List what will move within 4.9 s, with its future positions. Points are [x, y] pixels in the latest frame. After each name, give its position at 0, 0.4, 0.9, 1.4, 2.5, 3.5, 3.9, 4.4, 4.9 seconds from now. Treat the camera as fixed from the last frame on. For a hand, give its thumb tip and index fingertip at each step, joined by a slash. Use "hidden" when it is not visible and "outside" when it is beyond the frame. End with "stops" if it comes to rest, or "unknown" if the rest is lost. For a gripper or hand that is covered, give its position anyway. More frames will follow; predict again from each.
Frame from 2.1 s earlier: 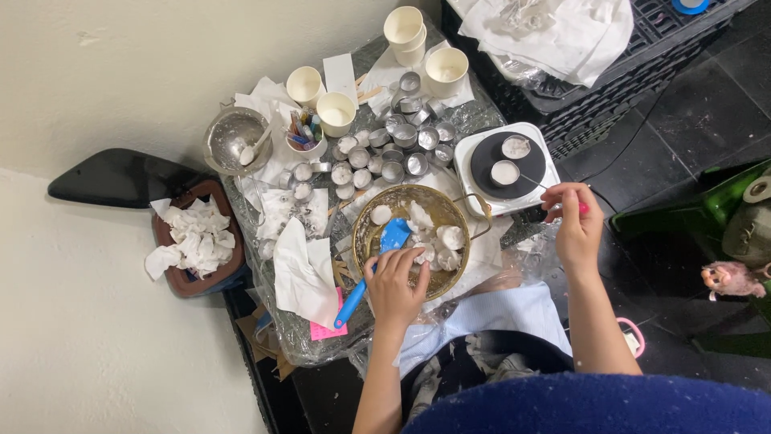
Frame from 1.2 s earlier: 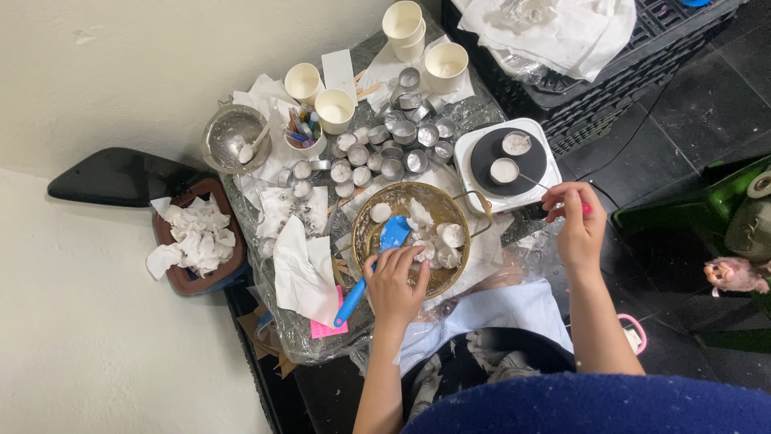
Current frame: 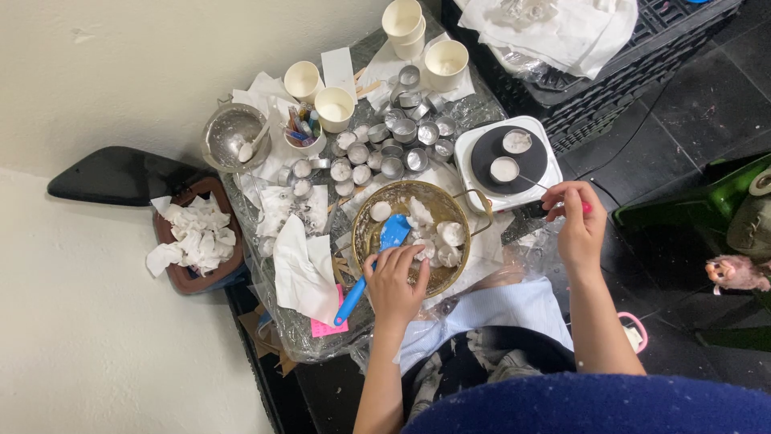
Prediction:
pink-handled metal pick: [558, 193] [558, 193] [557, 188] [543, 179] [534, 166] [574, 212] [584, 211] [531, 170] [533, 170]
left hand: [426, 259]/[421, 249] [426, 260]/[421, 249] [426, 260]/[421, 250] [426, 260]/[421, 250] [428, 262]/[424, 265] stops
right hand: [570, 188]/[553, 192] [572, 188]/[554, 191] [572, 182]/[554, 185] [543, 167]/[537, 176] [534, 149]/[528, 166] [534, 216]/[559, 214] [586, 202]/[575, 191] [536, 159]/[519, 171] [537, 157]/[524, 173]

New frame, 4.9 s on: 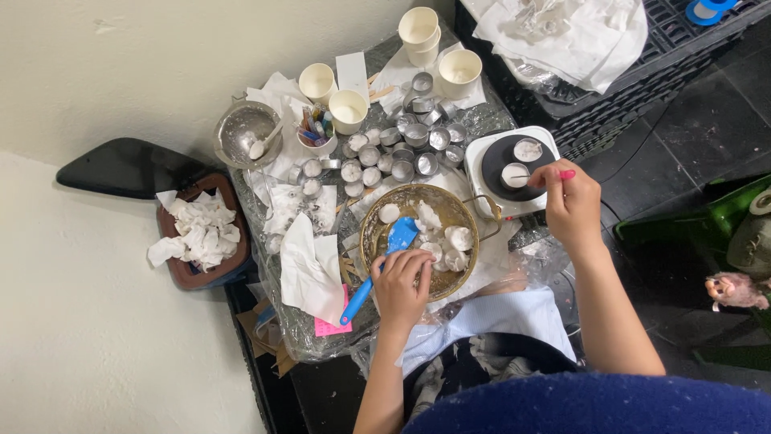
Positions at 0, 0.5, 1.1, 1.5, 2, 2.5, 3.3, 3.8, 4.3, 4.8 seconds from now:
pink-handled metal pick: [545, 176] [525, 204] [503, 212] [501, 218] [525, 208] [537, 199] [542, 180] [572, 184] [570, 191] [551, 204]
white paper napkin: [311, 270] [311, 270] [312, 266] [299, 261] [255, 275] [268, 251] [323, 209] stops
metal tweezers: hidden hidden hidden hidden hidden hidden hidden hidden [333, 227] [396, 214]
left hand: [430, 262]/[431, 260] [359, 279]/[341, 254] [287, 261]/[284, 253] [275, 292]/[270, 297] [258, 303]/[255, 298] [273, 266]/[267, 261] [329, 285]/[320, 279] [369, 242]/[369, 228] [330, 232]/[328, 228] [400, 206]/[409, 186]
right hand: [549, 163]/[535, 179] [529, 203]/[512, 202] [507, 212]/[491, 208] [501, 221]/[484, 212] [529, 211]/[512, 204] [539, 202]/[523, 194] [542, 179]/[527, 178] [579, 177]/[563, 173] [579, 182]/[573, 187] [557, 197]/[551, 203]

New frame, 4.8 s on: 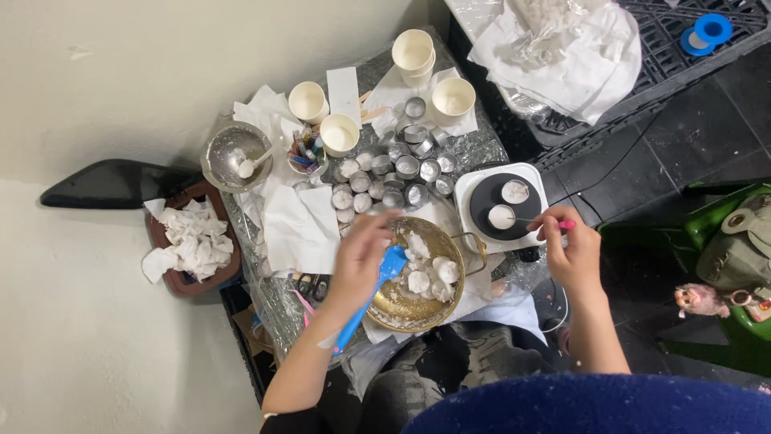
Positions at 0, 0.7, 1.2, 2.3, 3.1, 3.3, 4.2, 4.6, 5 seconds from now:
pink-handled metal pick: [543, 222] [549, 215] [544, 215] [541, 211] [540, 211] [542, 211] [557, 197] [552, 193] [554, 190]
metal tweezers: [382, 230] [490, 208] [495, 213] [493, 212] [495, 209] [498, 205] [508, 187] [510, 187] hidden
left hand: [385, 234]/[395, 212] [485, 215]/[490, 206] [492, 219]/[493, 214] [489, 220]/[488, 213] [488, 218]/[486, 214] [486, 219]/[485, 214] [502, 193]/[504, 186] [501, 189]/[501, 189] [494, 193]/[498, 190]
right hand: [549, 215]/[543, 219] [550, 209]/[545, 211] [545, 208]/[540, 214] [542, 204]/[537, 208] [540, 205]/[536, 210] [543, 204]/[540, 210] [563, 189]/[556, 194] [556, 187]/[552, 191] [558, 182]/[552, 189]

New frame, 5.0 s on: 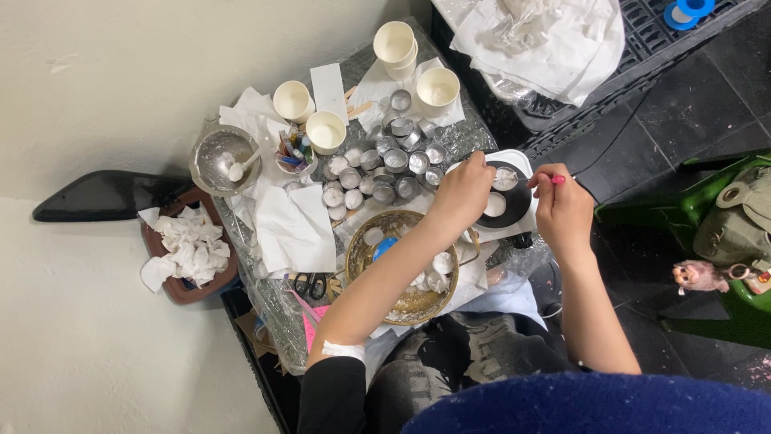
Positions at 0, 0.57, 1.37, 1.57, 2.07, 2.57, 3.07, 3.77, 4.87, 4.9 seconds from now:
pink-handled metal pick: [537, 180] [537, 181] [535, 174] [537, 171] [542, 185] [537, 184] [527, 200] [535, 187] [524, 200] [524, 200]
left hand: [479, 184]/[484, 182] [480, 185]/[484, 183] [482, 185]/[486, 184] [481, 186]/[484, 184] [481, 185]/[483, 184] [481, 186]/[485, 183] [482, 188]/[487, 184] [483, 186]/[485, 184] [473, 209]/[476, 200] [475, 210]/[478, 201]
right hand: [541, 171]/[536, 178] [542, 174]/[539, 180] [534, 167]/[532, 173] [536, 165]/[533, 170] [548, 180]/[540, 183] [543, 176]/[534, 179] [525, 195]/[519, 191] [534, 180]/[531, 184] [532, 190]/[523, 198] [528, 192]/[521, 199]

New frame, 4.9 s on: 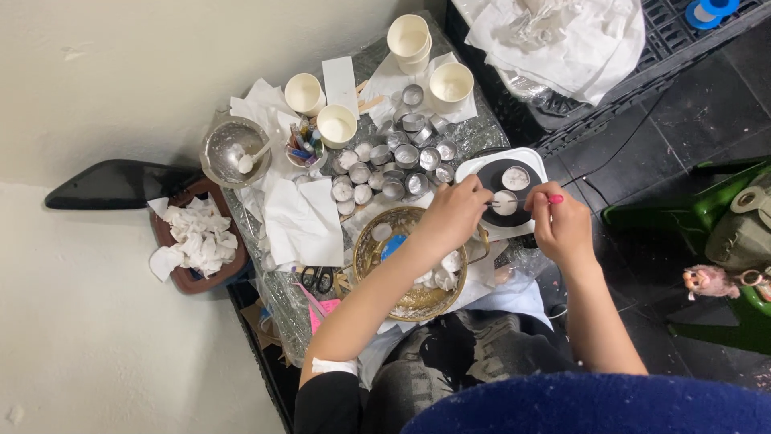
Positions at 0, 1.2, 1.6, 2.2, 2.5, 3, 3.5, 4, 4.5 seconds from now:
pink-handled metal pick: [535, 200] [529, 201] [529, 202] [530, 208] [523, 200] [529, 208] [529, 206] [529, 204] [519, 198]
left hand: [485, 209]/[488, 201] [482, 222]/[485, 216] [486, 222]/[489, 212] [481, 225]/[489, 216] stops
right hand: [539, 192]/[532, 199] [530, 195]/[526, 198] [530, 197]/[526, 197] [531, 204]/[527, 200] [523, 202]/[517, 197] [527, 206]/[526, 206] [530, 206]/[528, 210] [527, 201]/[523, 205] [515, 195]/[514, 197]

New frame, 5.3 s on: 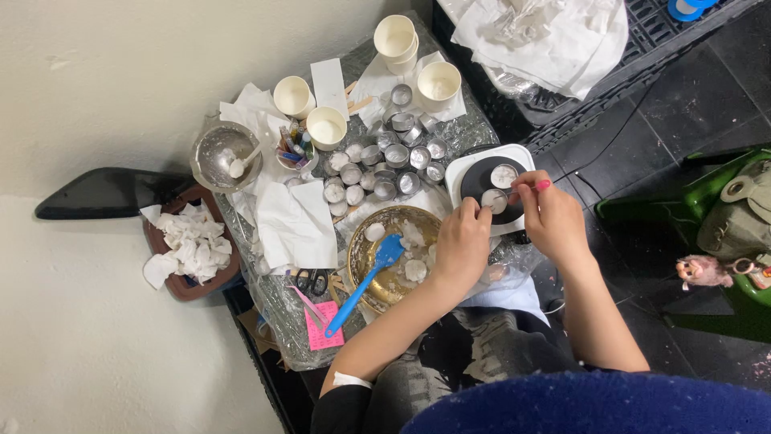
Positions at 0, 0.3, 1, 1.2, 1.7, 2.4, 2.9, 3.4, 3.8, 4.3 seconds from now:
pink-handled metal pick: [524, 190] [527, 193] [519, 194] [521, 193] [524, 190] [530, 195] [530, 197] [526, 199] [528, 202] [537, 202]
left hand: [480, 226]/[484, 219] [479, 227]/[483, 217] [477, 229]/[481, 217] [477, 229]/[482, 215] [475, 229]/[481, 211] stops
right hand: [522, 186]/[518, 187] [526, 187]/[523, 187] [515, 189]/[514, 190] [517, 189]/[515, 190] [521, 187]/[520, 189] [527, 190]/[525, 195] [525, 192]/[525, 193] [523, 193]/[522, 196] [524, 198]/[523, 201] [534, 193]/[529, 199]

